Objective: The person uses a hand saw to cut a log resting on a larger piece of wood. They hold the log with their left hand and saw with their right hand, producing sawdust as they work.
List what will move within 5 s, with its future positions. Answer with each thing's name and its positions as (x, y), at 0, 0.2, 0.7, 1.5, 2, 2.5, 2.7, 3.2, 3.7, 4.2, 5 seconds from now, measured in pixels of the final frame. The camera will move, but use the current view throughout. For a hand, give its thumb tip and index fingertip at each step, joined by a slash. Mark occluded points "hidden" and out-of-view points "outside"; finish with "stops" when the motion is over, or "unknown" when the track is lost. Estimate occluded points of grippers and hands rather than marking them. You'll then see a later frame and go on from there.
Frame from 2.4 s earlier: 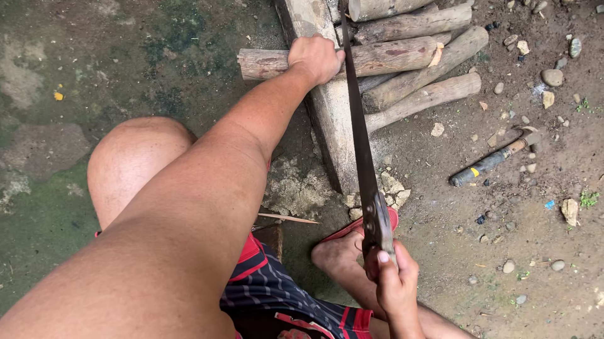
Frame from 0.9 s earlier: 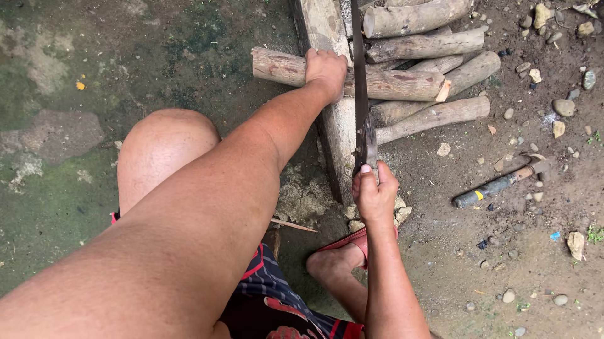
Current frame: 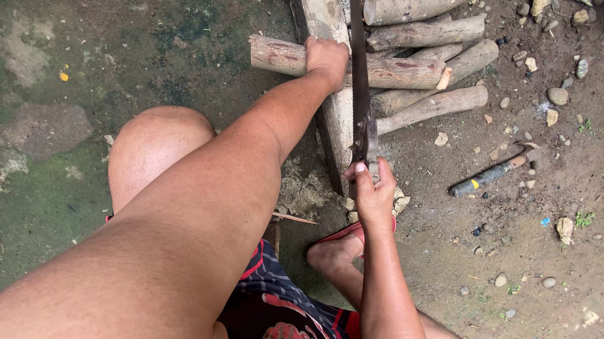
hand saw with dark blade: (361, 89) (360, 87) (362, 133) (364, 107) (364, 162) (363, 100) (361, 100) (360, 125) (359, 160) (361, 97) (361, 91)
right hand: (359, 163)/(357, 168) (358, 161)/(358, 166) (363, 204)/(358, 213) (370, 175)/(368, 188) (374, 240)/(367, 244) (369, 173)/(364, 185) (364, 171)/(359, 184) (363, 201)/(358, 211) (363, 242)/(358, 248) (358, 169)/(356, 180) (360, 160)/(356, 171)

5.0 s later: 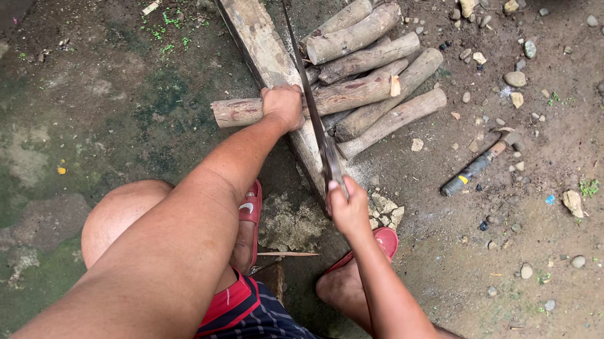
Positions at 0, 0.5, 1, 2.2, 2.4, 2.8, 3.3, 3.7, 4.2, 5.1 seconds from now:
hand saw with dark blade: (316, 122) (320, 133) (331, 171) (345, 203) (344, 203) (350, 209) (317, 117) (320, 119) (345, 194) (336, 184)
right hand: (332, 183)/(331, 194) (336, 194)/(333, 205) (354, 239)/(350, 248) (372, 287)/(364, 294) (370, 289)/(366, 298) (383, 294)/(376, 306) (338, 171)/(338, 182) (339, 177)/(337, 187) (366, 271)/(362, 280) (359, 259)/(355, 260)

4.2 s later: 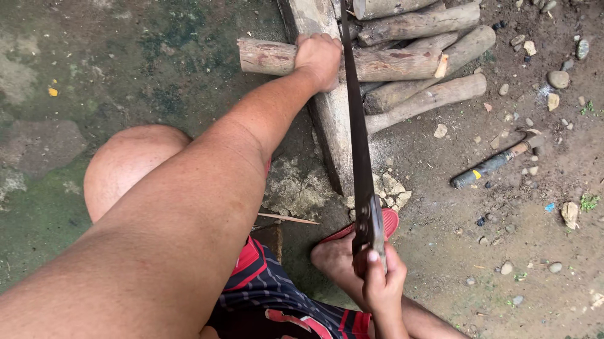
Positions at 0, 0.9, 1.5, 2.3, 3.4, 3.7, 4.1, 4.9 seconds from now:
hand saw with dark blade: (362, 169) (354, 157) (349, 58) (358, 174) (357, 171) (358, 146) (357, 110) (350, 51)
right hand: (371, 250)/(365, 258) (365, 237)/(360, 237) (356, 122)/(351, 130) (369, 261)/(363, 266) (364, 255)/(358, 260) (365, 225)/(363, 236) (360, 184)/(358, 197) (354, 117)/(350, 128)

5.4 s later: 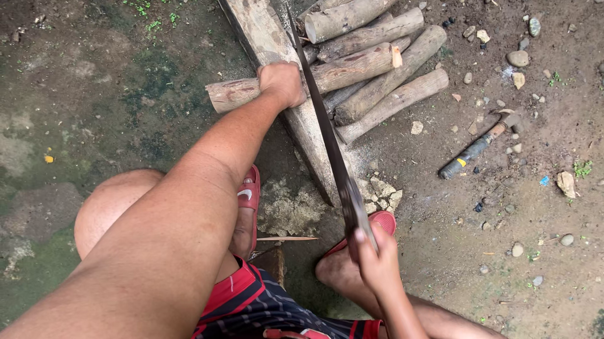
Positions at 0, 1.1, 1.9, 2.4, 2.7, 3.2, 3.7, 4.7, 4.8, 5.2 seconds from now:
hand saw with dark blade: (336, 158) (308, 72) (348, 183) (313, 76) (321, 110) (329, 141) (317, 94) (310, 72) (313, 74) (337, 166)
left hand: (287, 95)/(284, 83) (289, 93)/(286, 69) (290, 90)/(289, 74) stops
right hand: (359, 231)/(358, 243) (321, 126)/(321, 133) (375, 262)/(369, 270) (328, 136)/(325, 141) (342, 174)/(341, 187) (353, 208)/(351, 217) (332, 153)/(332, 162) (325, 130)/(323, 139) (326, 134)/(324, 144) (360, 240)/(358, 249)

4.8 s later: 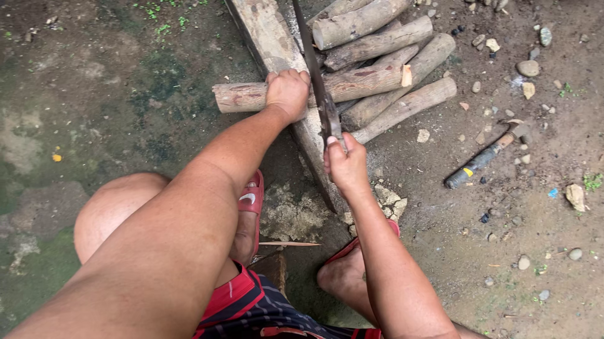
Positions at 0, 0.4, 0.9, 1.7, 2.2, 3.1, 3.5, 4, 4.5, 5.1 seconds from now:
hand saw with dark blade: (317, 80) (340, 173) (326, 119) (341, 178) (324, 108) (328, 116) (353, 195) (315, 86) (356, 212) (312, 83)
right hand: (329, 141)/(327, 150) (362, 248)/(359, 258) (346, 183)/(346, 196) (366, 256)/(362, 263) (346, 171)/(344, 183) (349, 181)/(348, 188) (381, 281)/(374, 281) (334, 143)/(333, 149) (383, 306)/(375, 306) (329, 141)/(328, 146)

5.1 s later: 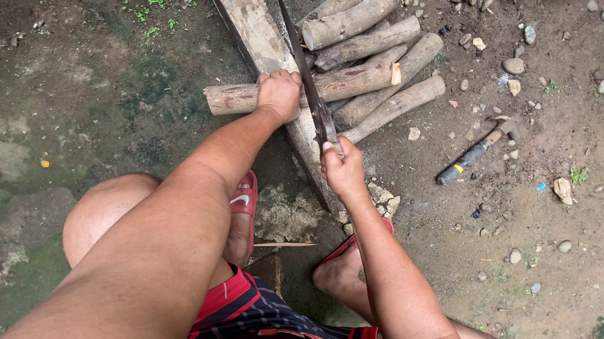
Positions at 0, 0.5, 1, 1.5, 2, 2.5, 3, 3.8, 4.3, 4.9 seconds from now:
hand saw with dark blade: (311, 88) (352, 214) (314, 83) (313, 83) (332, 140) (350, 186) (319, 108) (352, 206) (314, 93) (353, 206)
right hand: (327, 144)/(326, 149) (380, 307)/(371, 303) (333, 143)/(331, 148) (330, 138)/(329, 144) (358, 210)/(355, 217) (381, 271)/(375, 270) (335, 168)/(334, 176) (387, 300)/(379, 307) (340, 148)/(339, 160) (390, 301)/(379, 304)

